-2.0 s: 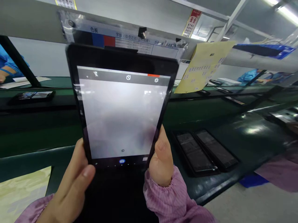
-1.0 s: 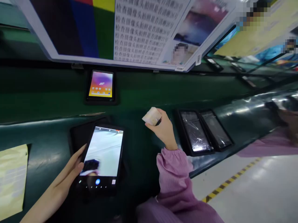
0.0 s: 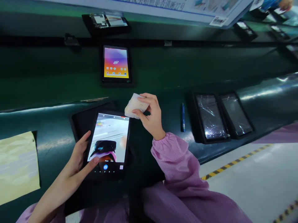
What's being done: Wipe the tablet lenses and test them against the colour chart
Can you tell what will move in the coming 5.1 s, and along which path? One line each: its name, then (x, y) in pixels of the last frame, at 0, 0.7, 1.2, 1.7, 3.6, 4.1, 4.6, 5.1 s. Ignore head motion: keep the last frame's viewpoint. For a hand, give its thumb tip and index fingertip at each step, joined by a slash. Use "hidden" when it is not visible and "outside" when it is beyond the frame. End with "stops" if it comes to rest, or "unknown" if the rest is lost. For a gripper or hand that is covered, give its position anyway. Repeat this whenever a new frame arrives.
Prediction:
black tablet: (109, 142) (109, 142) (107, 140) (106, 140) (93, 87) (125, 73) (132, 72) (132, 73)
white folded wiping cloth: (136, 106) (134, 106) (134, 106) (134, 106) (158, 105) stops
left hand: (99, 152)/(90, 131) (101, 156)/(88, 131) (106, 159)/(88, 130) (105, 161)/(86, 130) unknown
right hand: (133, 109)/(138, 100) (130, 111)/(132, 106) (130, 109)/(133, 104) (130, 110)/(134, 104) (216, 110)/(174, 70) unknown

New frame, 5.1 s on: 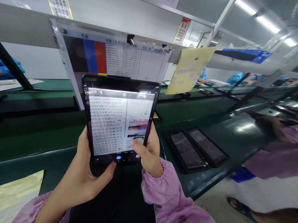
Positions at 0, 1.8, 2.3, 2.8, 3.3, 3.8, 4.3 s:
black tablet: (120, 121) (92, 183) (101, 173) (99, 119) (97, 121) stops
black tablet: hidden (160, 112) (160, 109) (158, 109) (132, 133) (94, 175) (94, 175)
black tablet tray: (87, 164) (87, 164) (103, 171) (100, 121) (98, 122) stops
black tablet tray: hidden (160, 113) (160, 111) (159, 110) (135, 136) (97, 178) (97, 178)
right hand: (132, 138)/(135, 119) (163, 114)/(163, 116) (163, 111)/(161, 111) (156, 108)/(157, 108) (141, 154)/(143, 150) (121, 189)/(124, 185) (111, 180)/(114, 162)

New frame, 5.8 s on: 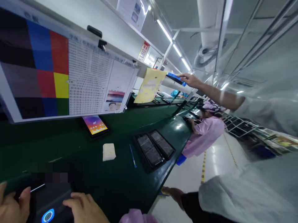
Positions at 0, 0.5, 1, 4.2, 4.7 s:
black tablet: (49, 206) (47, 216) (46, 220) hidden hidden
tablet in a black tray: outside outside outside (34, 118) outside
right hand: (64, 218)/(60, 203) (65, 221)/(63, 197) (66, 203)/(66, 190) unknown

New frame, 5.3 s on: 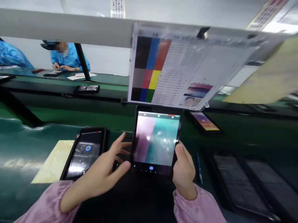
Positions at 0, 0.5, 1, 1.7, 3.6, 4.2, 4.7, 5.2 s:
black tablet: (156, 140) (169, 130) (170, 136) (171, 130) (133, 160) (139, 153) (140, 152) (133, 167)
left hand: (127, 163)/(123, 134) (154, 166)/(137, 122) (150, 164)/(137, 123) (150, 165)/(134, 123) (123, 140)/(124, 141) (132, 163)/(131, 144) (133, 166)/(130, 143) (120, 160)/(118, 155)
right hand: (178, 142)/(167, 135) (180, 143)/(183, 122) (180, 145)/(195, 126) (178, 146)/(193, 129) (138, 155)/(136, 151) (147, 150)/(144, 144) (150, 149)/(145, 143) (152, 148)/(148, 145)

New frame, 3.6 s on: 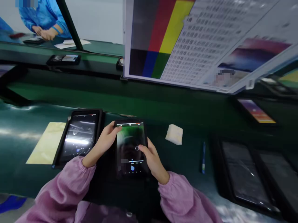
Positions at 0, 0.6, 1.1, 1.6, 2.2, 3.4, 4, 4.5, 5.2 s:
black tablet: (131, 147) (140, 140) (141, 140) (132, 153) (132, 160) (132, 159) stops
white folded wiping cloth: (174, 134) (174, 134) (174, 134) (174, 134) (170, 133) (156, 131) stops
left hand: (122, 125)/(122, 127) (130, 151)/(131, 129) (131, 155)/(130, 128) (117, 146)/(117, 140) (120, 152)/(119, 144) (122, 157)/(119, 142) (128, 176)/(118, 140) (127, 180)/(118, 139) (125, 163)/(118, 140)
right hand: (138, 144)/(136, 138) (149, 138)/(145, 130) (152, 137)/(147, 129) (155, 137)/(150, 132) (166, 141)/(172, 125) (158, 133)/(161, 130) (155, 132)/(158, 131) stops

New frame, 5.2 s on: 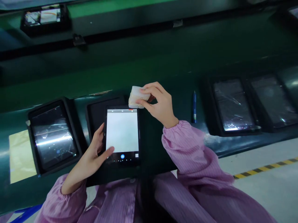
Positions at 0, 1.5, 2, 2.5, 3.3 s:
black tablet: (122, 134) (110, 135) (123, 122) (119, 108) (126, 60)
white folded wiping cloth: (139, 97) (157, 95) (164, 96) stops
black tablet tray: (105, 123) (105, 123) (122, 121) (119, 110) (128, 63)
left hand: (114, 144)/(102, 123) (112, 164)/(88, 145) (117, 154)/(101, 127) (110, 138)/(104, 106) (124, 79)/(113, 68)
right hand: (136, 100)/(140, 95) (161, 90)/(157, 85) (134, 108)/(133, 96) (135, 93)/(136, 83) (145, 92)/(148, 79)

